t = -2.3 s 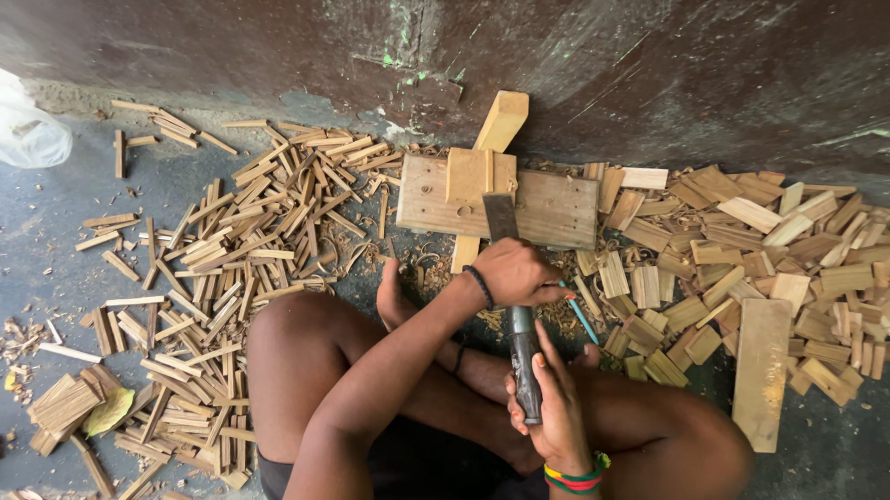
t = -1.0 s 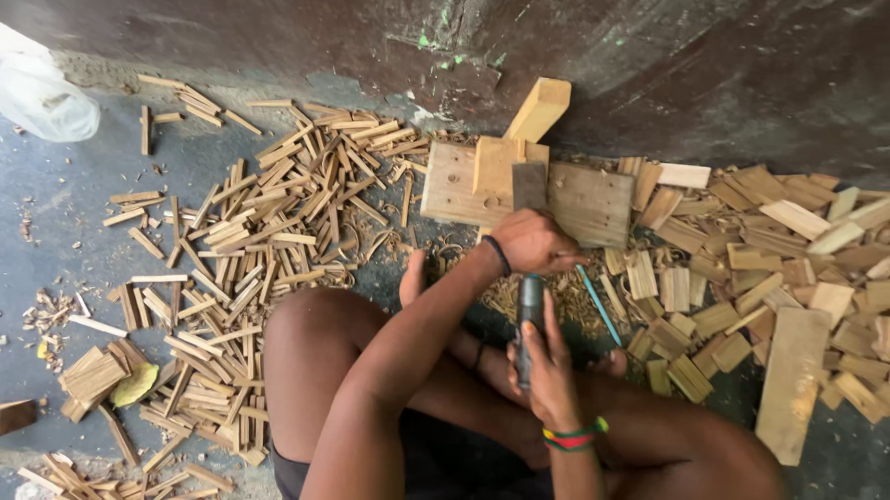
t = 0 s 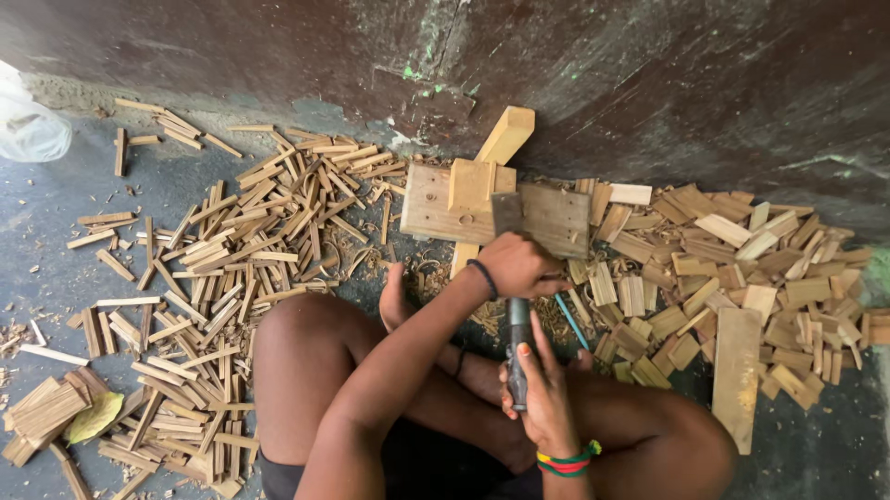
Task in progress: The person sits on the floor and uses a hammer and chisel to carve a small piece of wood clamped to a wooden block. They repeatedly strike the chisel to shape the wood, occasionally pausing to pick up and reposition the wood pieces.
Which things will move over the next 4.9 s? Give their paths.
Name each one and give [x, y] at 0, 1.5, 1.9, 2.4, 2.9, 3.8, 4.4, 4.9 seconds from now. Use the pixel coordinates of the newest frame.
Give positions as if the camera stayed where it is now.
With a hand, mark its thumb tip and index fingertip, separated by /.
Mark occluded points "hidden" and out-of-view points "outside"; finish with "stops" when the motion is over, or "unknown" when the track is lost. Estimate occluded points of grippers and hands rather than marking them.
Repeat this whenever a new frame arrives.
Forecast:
chisel with blue blade and dark handle: [516, 301] [513, 274] [513, 278] [528, 267] [558, 298] [547, 301] [544, 303] [514, 324]
left hand: [570, 289]/[546, 279] [553, 259]/[546, 247] [553, 255]/[536, 252] [545, 246]/[529, 241] [491, 209]/[491, 184] [497, 204]/[495, 181] [495, 203]/[489, 176] [491, 200]/[487, 178]
right hand: [525, 347]/[535, 313] [515, 324]/[525, 291] [513, 322]/[528, 289] [535, 310]/[540, 282] [552, 344]/[568, 314] [538, 349]/[559, 318] [535, 349]/[558, 318] [508, 381]/[531, 343]

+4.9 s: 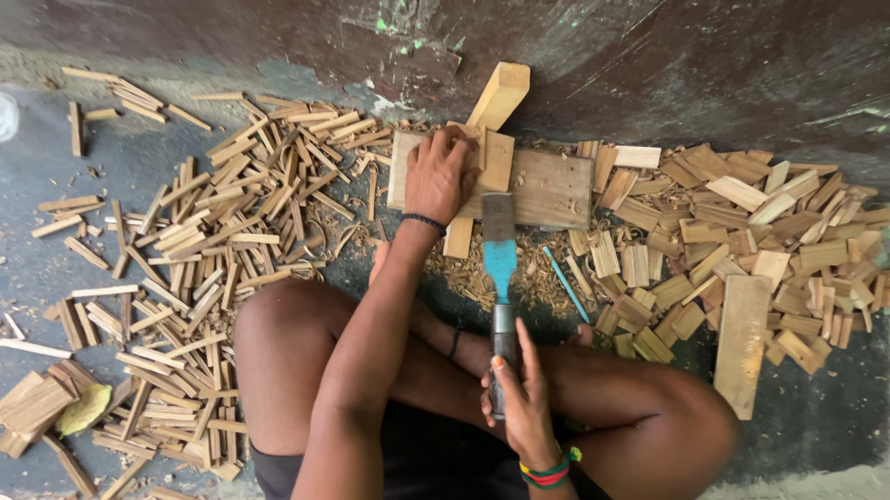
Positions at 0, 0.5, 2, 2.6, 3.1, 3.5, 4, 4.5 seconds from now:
chisel with blue blade and dark handle: [502, 303] [483, 303] [540, 308] [530, 290] [507, 284] [497, 281] [495, 244] [523, 249]
left hand: [476, 173]/[470, 149] [476, 172]/[468, 150] [483, 180]/[479, 136] [543, 231]/[535, 180] [554, 260]/[535, 255] [544, 252]/[525, 253] [540, 214]/[528, 212] [577, 234]/[553, 226]
right hand: [497, 362]/[520, 321] [478, 358]/[499, 318] [533, 361]/[553, 327] [529, 344]/[544, 308] [518, 334]/[525, 296] [499, 331]/[516, 297] [486, 279]/[506, 248] [527, 298]/[537, 263]

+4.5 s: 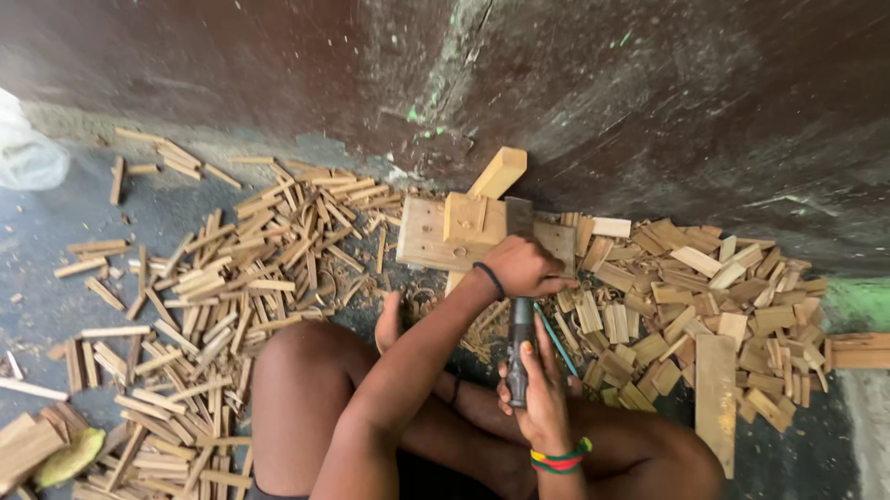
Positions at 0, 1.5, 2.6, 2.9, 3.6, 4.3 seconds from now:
chisel with blue blade and dark handle: [521, 301] [498, 312] [554, 300] [545, 319] [531, 320] [507, 325]
left hand: [569, 288]/[547, 281] [537, 293]/[525, 294] [515, 250]/[498, 246] [479, 234]/[477, 209] [485, 226]/[472, 194] [552, 306]/[531, 296]
right hand: [527, 346]/[534, 315] [495, 366]/[509, 336] [550, 345]/[555, 317] [538, 359]/[548, 331] [527, 369]/[542, 337] [522, 375]/[522, 342]

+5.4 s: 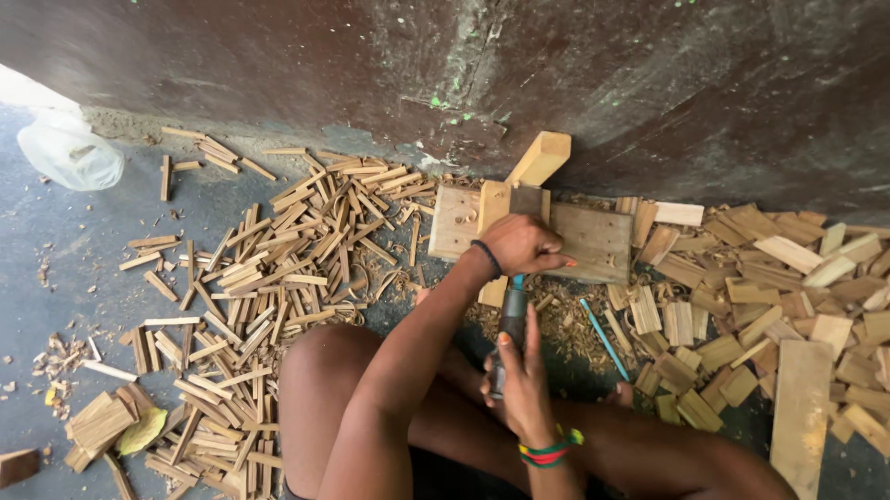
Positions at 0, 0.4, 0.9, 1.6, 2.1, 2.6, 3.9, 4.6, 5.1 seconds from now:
chisel with blue blade and dark handle: [516, 289] [550, 303] [630, 325] [574, 335] [520, 338] [526, 321] [624, 309] [578, 305] [577, 299]
thin wooden strip: [509, 209] [509, 209] [505, 210] [515, 209] [520, 206] [520, 206] [520, 206] [440, 239] hidden
left hand: [567, 262]/[534, 256] [560, 271]/[548, 258] [503, 234]/[502, 208] [511, 232]/[503, 201] [588, 328]/[588, 280] [586, 294]/[547, 284] [517, 228]/[488, 205] [428, 259]/[420, 251] outside
right hand: [500, 335]/[524, 304] [550, 350]/[557, 318] [615, 369]/[631, 345] [561, 385]/[580, 352] [524, 394]/[539, 354] [522, 375]/[539, 336] [607, 356]/[621, 326] [555, 348]/[582, 319] [552, 333]/[582, 306]

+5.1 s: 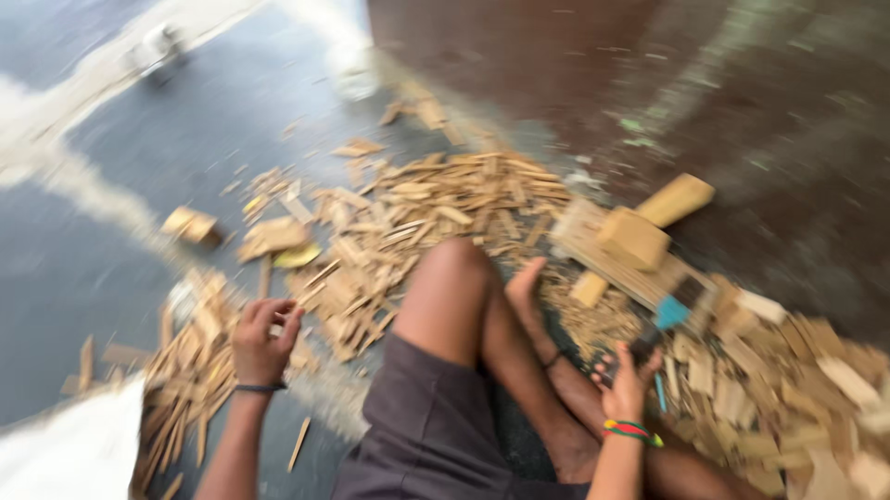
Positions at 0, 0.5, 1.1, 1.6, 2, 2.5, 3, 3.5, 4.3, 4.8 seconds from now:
chisel with blue blade and dark handle: [654, 332] [651, 313] [639, 302] [635, 301] [649, 309] [679, 312] hidden hidden [662, 330] [662, 327]
thin wooden strip: [391, 114] [391, 114] [391, 114] [391, 114] [391, 114] [391, 114] [381, 126] [430, 112] [618, 234] [621, 230]
left hand: [301, 310]/[292, 304] [176, 389]/[142, 378] [377, 331]/[369, 319] [412, 327]/[407, 317] [385, 252]/[382, 246] [363, 151]/[356, 143] [384, 130]/[371, 123] [430, 114]/[428, 105] [627, 244]/[617, 227] [630, 238]/[613, 233]
right hand: [620, 347]/[653, 344] [623, 319]/[641, 316] [625, 309]/[609, 319] [617, 321]/[604, 326] [626, 331]/[624, 337] [646, 334]/[651, 345] unknown

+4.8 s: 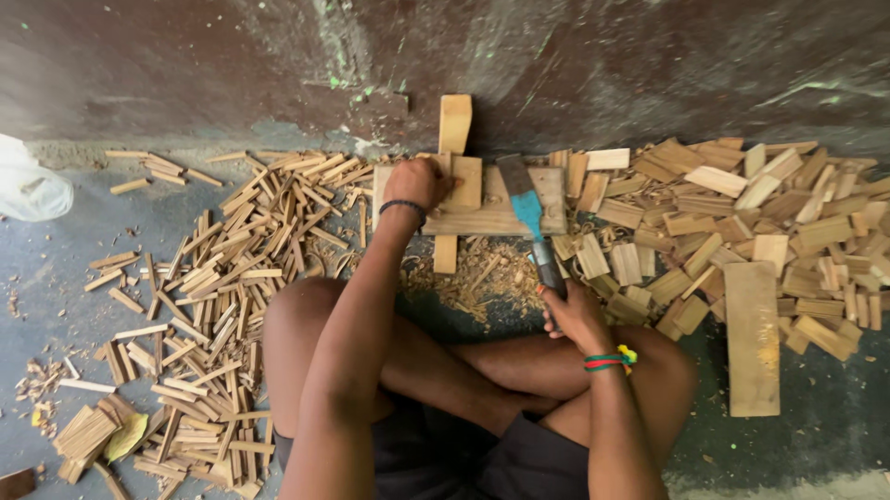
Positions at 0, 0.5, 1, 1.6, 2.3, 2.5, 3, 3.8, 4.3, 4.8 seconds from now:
chisel with blue blade and dark handle: [540, 243] [536, 246] [547, 247] [541, 246] [539, 247] [539, 246] [539, 248] [518, 267] [493, 296] [482, 308]
left hand: [456, 180]/[439, 184] [461, 169]/[436, 175] [444, 218]/[438, 175] [448, 206]/[443, 182] [455, 204]/[452, 168] [452, 203]/[454, 177] [449, 202]/[451, 179] [452, 209]/[446, 160] [529, 287]/[520, 264] [532, 285]/[514, 279]
right hand: [540, 290]/[545, 298] [539, 292]/[542, 299] [548, 299]/[551, 297] [542, 299]/[547, 299] [538, 300]/[543, 301] [537, 300]/[542, 301] [537, 300]/[540, 301] [512, 319]/[524, 300] [499, 358]/[519, 318] [489, 364]/[501, 329]

